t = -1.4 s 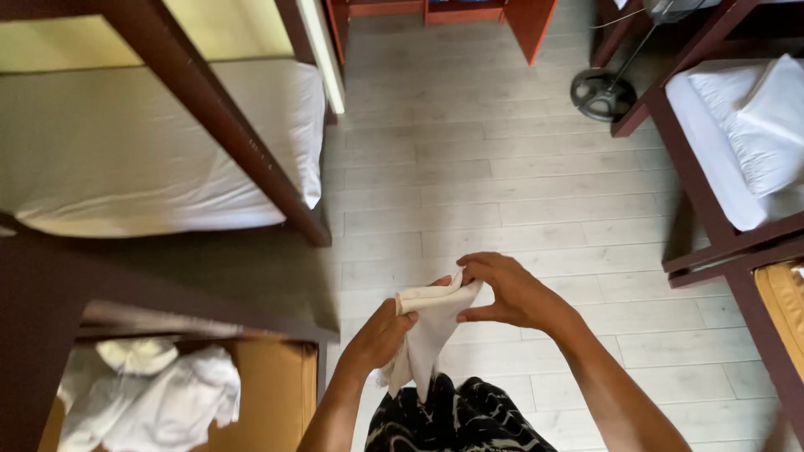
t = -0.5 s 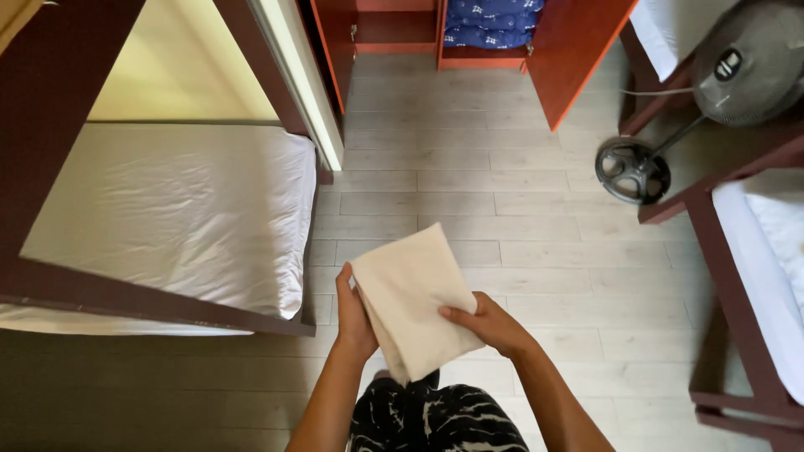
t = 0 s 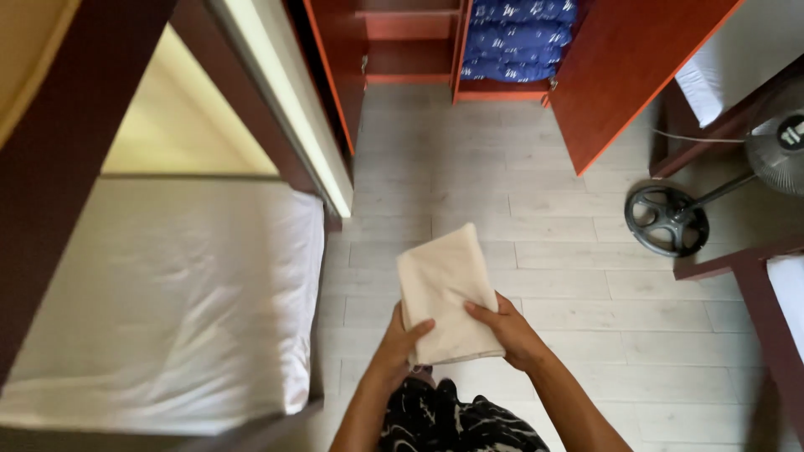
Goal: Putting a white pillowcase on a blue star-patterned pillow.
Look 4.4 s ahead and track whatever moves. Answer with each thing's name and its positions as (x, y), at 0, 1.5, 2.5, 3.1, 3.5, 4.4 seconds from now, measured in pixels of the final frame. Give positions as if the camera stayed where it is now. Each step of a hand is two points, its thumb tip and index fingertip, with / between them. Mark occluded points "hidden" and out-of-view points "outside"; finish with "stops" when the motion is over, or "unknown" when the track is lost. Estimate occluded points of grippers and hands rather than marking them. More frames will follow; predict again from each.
folded white cloth: (450, 296) (406, 68) outside outside outside outside
left hand: (432, 326)/(417, 299) (390, 81)/(382, 58) outside outside outside outside
right hand: (469, 308)/(467, 296) (425, 74)/(425, 50) outside outside outside outside

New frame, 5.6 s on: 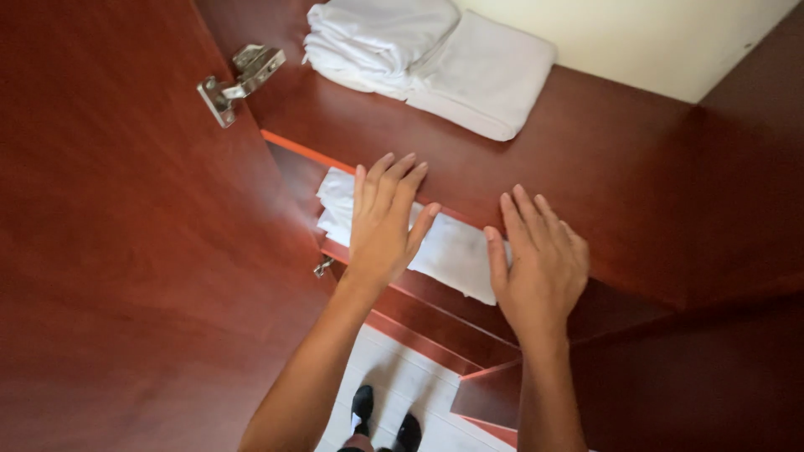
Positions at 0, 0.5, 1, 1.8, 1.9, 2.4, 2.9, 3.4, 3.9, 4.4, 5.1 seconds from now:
left hand: (441, 204)/(425, 164) (397, 319)/(360, 288) outside outside outside outside outside outside outside unknown
right hand: (490, 229)/(504, 195) (447, 222)/(454, 171) (322, 399)/(284, 396) outside outside outside outside outside unknown

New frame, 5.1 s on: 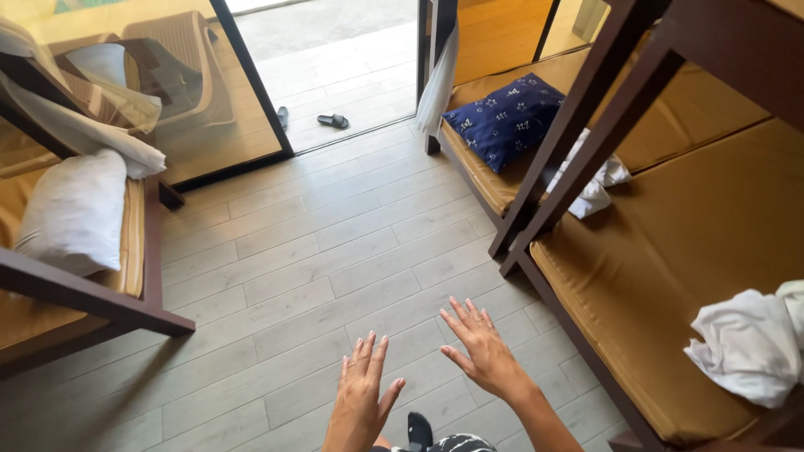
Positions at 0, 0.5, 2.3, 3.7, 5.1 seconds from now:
white zippered pillowcase: hidden hidden hidden outside (371, 13)
left hand: (402, 382)/(384, 342) (370, 259)/(359, 227) outside (417, 3)/(404, 12) outside
right hand: (442, 350)/(443, 312) (410, 234)/(415, 209) (469, 89)/(491, 90) (417, 85)/(433, 87) (360, 54)/(363, 55)

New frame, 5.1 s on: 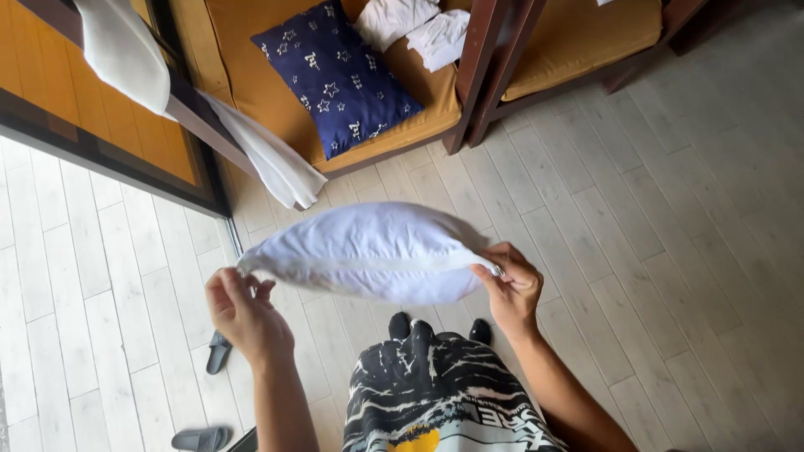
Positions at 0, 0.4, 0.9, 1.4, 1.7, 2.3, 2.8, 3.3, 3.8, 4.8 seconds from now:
white zippered pillowcase: (374, 251) (428, 257) (427, 290) (377, 267) (373, 276) (373, 271) (369, 276) (369, 277) (363, 278) (369, 275)
left hand: (225, 268)/(234, 270) (436, 291)/(416, 270) (454, 278)/(446, 273) (459, 289)/(446, 285) (445, 296)/(431, 294) (444, 300)/(429, 297) (442, 301)/(426, 297) (444, 298)/(427, 295) (465, 305)/(442, 299) (452, 298)/(446, 304)
right hand: (469, 265)/(473, 261) (448, 256)/(449, 253) (476, 282)/(478, 280) (456, 292)/(458, 284) (452, 309)/(454, 293) (461, 308)/(463, 303) (458, 316)/(462, 305) (459, 297)/(466, 287) (453, 295)/(449, 294) (458, 293)/(454, 294)

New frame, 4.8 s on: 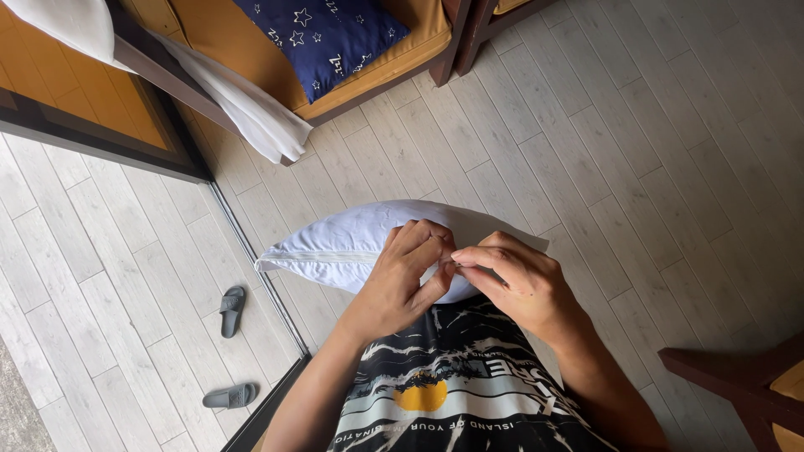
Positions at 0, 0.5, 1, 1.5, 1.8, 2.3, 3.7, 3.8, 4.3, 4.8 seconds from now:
white zippered pillowcase: (364, 249) (364, 247) (363, 254) (411, 237) (384, 244) (433, 247) (416, 250) (414, 248) (430, 244) (415, 232)
blue star-patterned pillow: hidden hidden hidden (446, 257) (464, 270) (436, 259) (550, 286) (552, 293) (554, 306) (450, 278)
left hand: (460, 265)/(452, 271) (429, 255)/(426, 268) (442, 264)/(440, 279) (410, 251)/(411, 262) (451, 268)/(447, 278) (413, 260)/(411, 260) (382, 242)/(376, 242) (360, 225)/(356, 231) (417, 254)/(394, 234) (392, 227)/(410, 245)
right hand: (464, 256)/(460, 259) (474, 255)/(473, 253) (451, 274)/(455, 268) (498, 263)/(507, 270) (445, 284)/(463, 251) (455, 278)/(496, 277) (419, 248)/(447, 257) (426, 251)/(456, 260) (431, 264)/(468, 273) (437, 254)/(456, 255)

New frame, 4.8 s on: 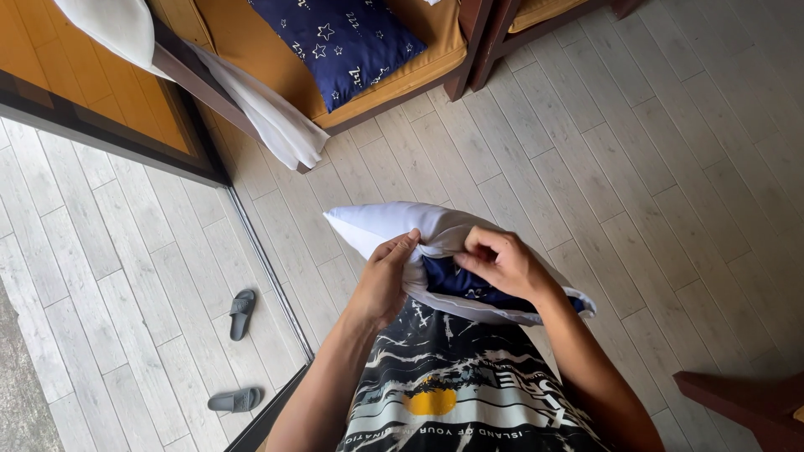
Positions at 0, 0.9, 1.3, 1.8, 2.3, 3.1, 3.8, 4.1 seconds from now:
white zippered pillowcase: (433, 236) (426, 237) (405, 225) (464, 199) (456, 160) (419, 213) (415, 225) (419, 230)
blue star-patterned pillow: (467, 282) (490, 277) (493, 205) (520, 186) (512, 195) (549, 246) (485, 279) (478, 296)
left hand: (412, 230)/(429, 248) (420, 214)/(417, 246) (482, 270)/(452, 258) (478, 287)/(444, 269) (376, 209)/(384, 203) (427, 244)/(439, 249) (417, 241)/(425, 241) (448, 251)/(446, 266)
right hand: (455, 259)/(473, 261) (433, 298)/(452, 311) (528, 164)/(516, 174) (629, 113)/(599, 145) (641, 186)/(613, 222) (439, 261)/(457, 237) (502, 255)/(490, 252) (452, 285)/(450, 277)

